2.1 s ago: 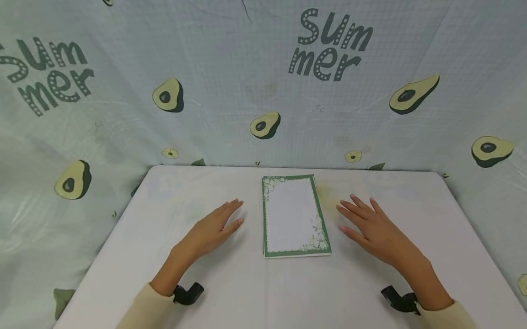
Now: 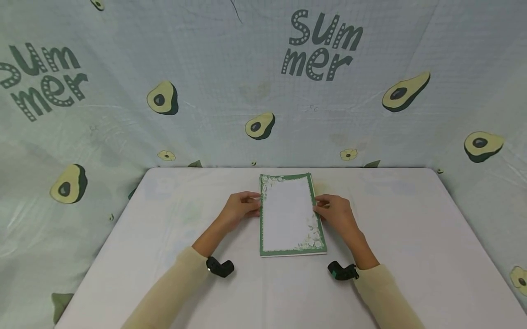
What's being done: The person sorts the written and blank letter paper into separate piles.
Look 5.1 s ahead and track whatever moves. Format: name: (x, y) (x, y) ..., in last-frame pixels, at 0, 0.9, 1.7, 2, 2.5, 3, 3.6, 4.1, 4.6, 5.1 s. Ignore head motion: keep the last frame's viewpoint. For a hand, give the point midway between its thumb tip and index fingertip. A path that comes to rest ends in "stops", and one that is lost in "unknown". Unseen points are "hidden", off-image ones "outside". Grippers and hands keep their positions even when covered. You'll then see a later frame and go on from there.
green-bordered floral letter paper: (291, 213) (290, 201) (306, 190) (319, 191) (338, 195) (355, 202) (359, 207) (359, 204) (358, 206) (361, 209)
left hand: (257, 200) (257, 195) (270, 187) (281, 186) (301, 188) (317, 196) (322, 199) (323, 193) (323, 195) (326, 199)
right hand: (312, 204) (315, 194) (334, 189) (346, 189) (366, 191) (383, 197) stops

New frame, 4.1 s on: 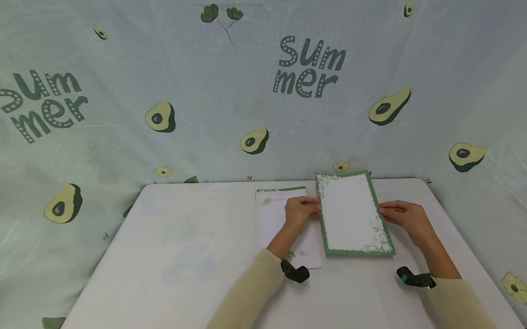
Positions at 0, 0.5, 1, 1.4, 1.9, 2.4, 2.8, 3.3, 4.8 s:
pale pink letter paper: (278, 223) (278, 223) (278, 223) (278, 223) (278, 223) (278, 223) (278, 223) (278, 223) (285, 238)
left hand: (317, 203) (317, 205) (320, 209) (321, 210) (299, 201) (268, 207) (256, 214) (253, 218) (253, 218)
right hand: (378, 208) (377, 209) (376, 209) (378, 211) (363, 214) (331, 217) (314, 215) (307, 212) (302, 209)

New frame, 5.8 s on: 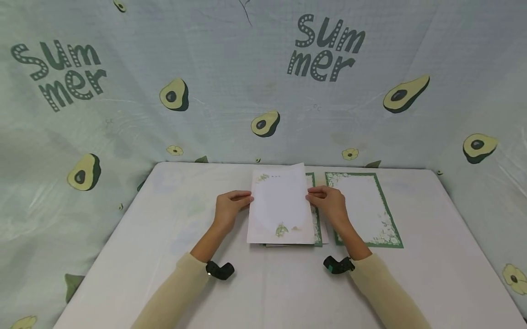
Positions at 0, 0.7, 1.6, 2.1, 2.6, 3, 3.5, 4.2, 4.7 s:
pale pink letter paper: (280, 204) (262, 199) (242, 201) (236, 204) (232, 202) (229, 202) (222, 202) (222, 204) (217, 206)
left hand: (249, 196) (229, 195) (210, 197) (206, 195) (202, 196) (199, 196) (193, 196) (196, 199) (194, 204)
right hand: (304, 193) (285, 188) (265, 189) (259, 194) (254, 195) (250, 193) (245, 195) (247, 199) (252, 196)

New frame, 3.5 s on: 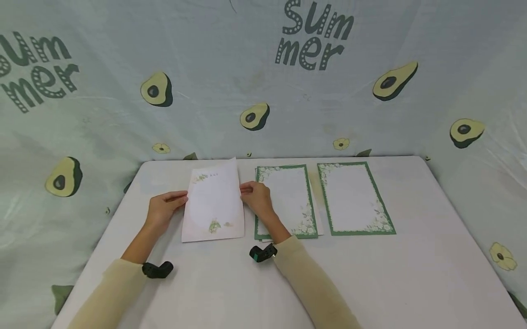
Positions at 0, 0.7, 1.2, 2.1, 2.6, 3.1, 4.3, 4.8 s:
green-bordered floral letter paper: (287, 199) (287, 199) (287, 199) (287, 199) (287, 199) (279, 213) (272, 207) (274, 207)
left hand: (183, 195) (185, 198) (184, 203) (235, 197) (247, 199) (252, 198) (255, 192) (257, 191)
right hand: (237, 192) (239, 195) (244, 192) (313, 194) (311, 199) (309, 197) (304, 186) (305, 186)

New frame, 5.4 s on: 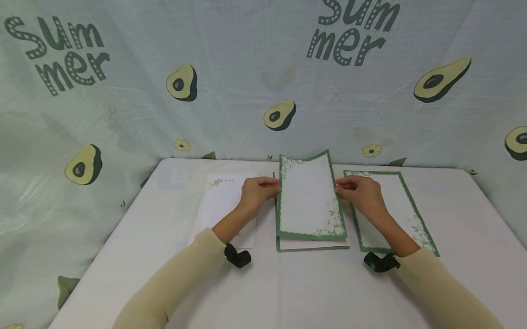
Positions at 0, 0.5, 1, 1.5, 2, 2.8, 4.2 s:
green-bordered floral letter paper: (309, 196) (311, 193) (318, 189) (330, 184) (347, 181) (376, 190) (393, 194)
left hand: (277, 185) (276, 183) (282, 180) (292, 177) (308, 173) (334, 180) (352, 184)
right hand: (333, 186) (336, 184) (343, 181) (359, 177) (378, 175) (411, 186) (425, 185)

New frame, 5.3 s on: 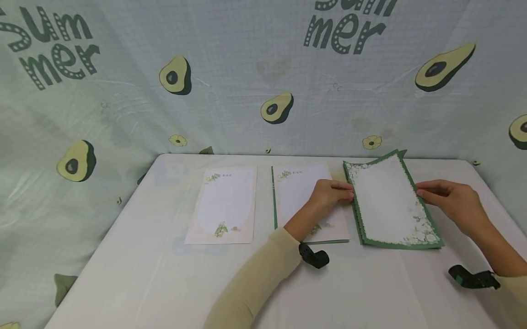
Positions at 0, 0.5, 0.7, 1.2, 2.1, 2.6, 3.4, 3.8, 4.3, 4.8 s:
left hand: (350, 193) (349, 193) (346, 191) (310, 186) (267, 189) (268, 191) (270, 192) (272, 191) (272, 187) (268, 178)
right hand: (415, 191) (418, 194) (418, 195) (405, 196) (348, 193) (340, 191) (333, 190) (332, 189) (328, 187) (328, 179)

